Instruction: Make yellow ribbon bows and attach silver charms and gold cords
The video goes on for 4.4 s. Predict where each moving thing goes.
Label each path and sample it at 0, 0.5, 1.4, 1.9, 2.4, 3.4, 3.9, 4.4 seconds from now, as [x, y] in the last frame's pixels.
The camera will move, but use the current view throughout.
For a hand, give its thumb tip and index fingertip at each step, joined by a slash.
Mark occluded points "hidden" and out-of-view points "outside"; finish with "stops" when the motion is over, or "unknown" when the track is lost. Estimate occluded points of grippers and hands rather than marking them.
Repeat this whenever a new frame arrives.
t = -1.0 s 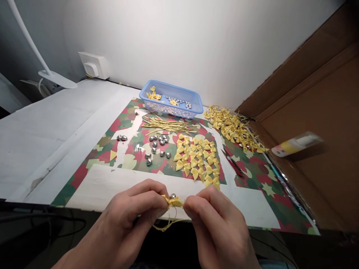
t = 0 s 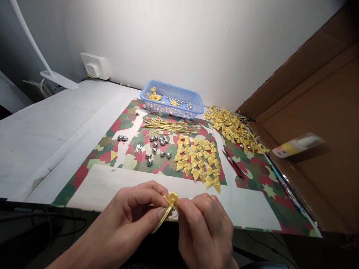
yellow ribbon bow with silver bell and cord: [172, 200] [173, 200] [172, 199] [171, 198] [172, 199] [168, 198] [165, 201] [166, 198]
left hand: [166, 206]/[173, 220] [167, 205]/[174, 220] [161, 203]/[171, 214] [158, 201]/[173, 206] [163, 204]/[168, 208] [165, 202]/[165, 205] [159, 202]/[165, 212] [161, 199]/[167, 207]
right hand: [186, 203]/[178, 202] [186, 203]/[177, 201] [189, 203]/[177, 206] [186, 203]/[175, 208] [184, 203]/[177, 208] [183, 199]/[172, 206] [178, 200]/[169, 210] [177, 195]/[170, 206]

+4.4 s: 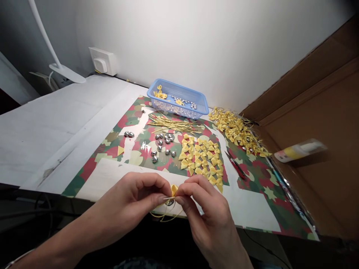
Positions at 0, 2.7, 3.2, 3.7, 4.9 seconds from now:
yellow ribbon bow with silver bell and cord: [173, 194] [177, 193] [181, 199] [181, 200] [177, 201]
left hand: [168, 195]/[174, 202] [166, 190]/[172, 196] [162, 198]/[179, 200] [168, 198]/[181, 202] [167, 197]/[170, 208]
right hand: [184, 192]/[177, 202] [201, 216]/[191, 205] [188, 199]/[184, 214] [188, 191]/[186, 212] [184, 193]/[183, 216]

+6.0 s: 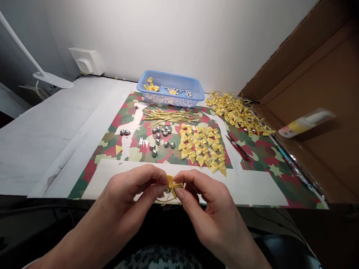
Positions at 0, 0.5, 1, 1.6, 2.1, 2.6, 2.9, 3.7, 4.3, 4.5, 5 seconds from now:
left hand: [160, 181]/[166, 189] [175, 185]/[171, 188] [162, 181]/[163, 191] [158, 189]/[167, 201] [158, 186]/[166, 197] [163, 195]/[167, 197] [158, 188]/[162, 199] [165, 191]/[171, 204] [166, 190]/[168, 201] [163, 186]/[167, 196] [163, 185]/[167, 196]
right hand: [179, 187]/[171, 188] [175, 182]/[170, 187] [175, 188]/[171, 194] [170, 189]/[169, 196] [171, 187]/[172, 193] [171, 189]/[171, 196] [172, 190]/[171, 198] [176, 188]/[175, 199] [174, 185]/[172, 194] [173, 186]/[170, 192] [172, 180]/[168, 183]

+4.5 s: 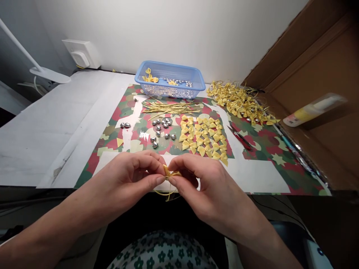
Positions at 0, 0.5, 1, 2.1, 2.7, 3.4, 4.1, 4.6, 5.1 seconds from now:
left hand: [164, 174]/[168, 184] [164, 173]/[168, 183] [166, 172]/[167, 183] [170, 163]/[169, 174] [172, 164]/[171, 173] [169, 163]/[168, 171] [169, 164]/[165, 173] [166, 169]/[163, 174] [170, 165]/[166, 172]
right hand: [174, 174]/[171, 180] [172, 168]/[168, 172] [185, 184]/[173, 189] [189, 184]/[177, 176] [186, 183]/[174, 183] [184, 173]/[175, 179] [185, 170]/[172, 175] [185, 170]/[173, 173] [183, 169]/[171, 176]

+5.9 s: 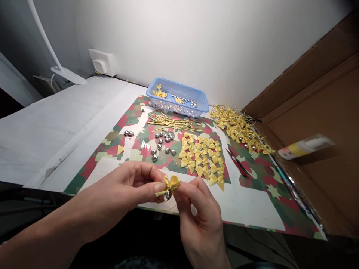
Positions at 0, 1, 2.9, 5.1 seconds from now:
yellow ribbon bow with silver bell and cord: [170, 186] [170, 188] [167, 179] [168, 177]
left hand: [171, 184]/[164, 190] [170, 188]/[164, 193] [158, 178]/[161, 188] [160, 178]/[166, 184]
right hand: [181, 191]/[166, 190] [178, 193]/[165, 193] [222, 207]/[207, 203] unknown

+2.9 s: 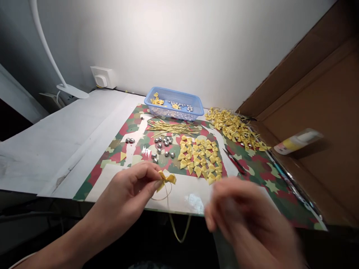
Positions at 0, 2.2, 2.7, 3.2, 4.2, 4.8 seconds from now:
left hand: [159, 179]/[162, 187] [161, 179]/[167, 185] [171, 183]/[168, 189] [173, 180]/[170, 182] [163, 177]/[162, 178] unknown

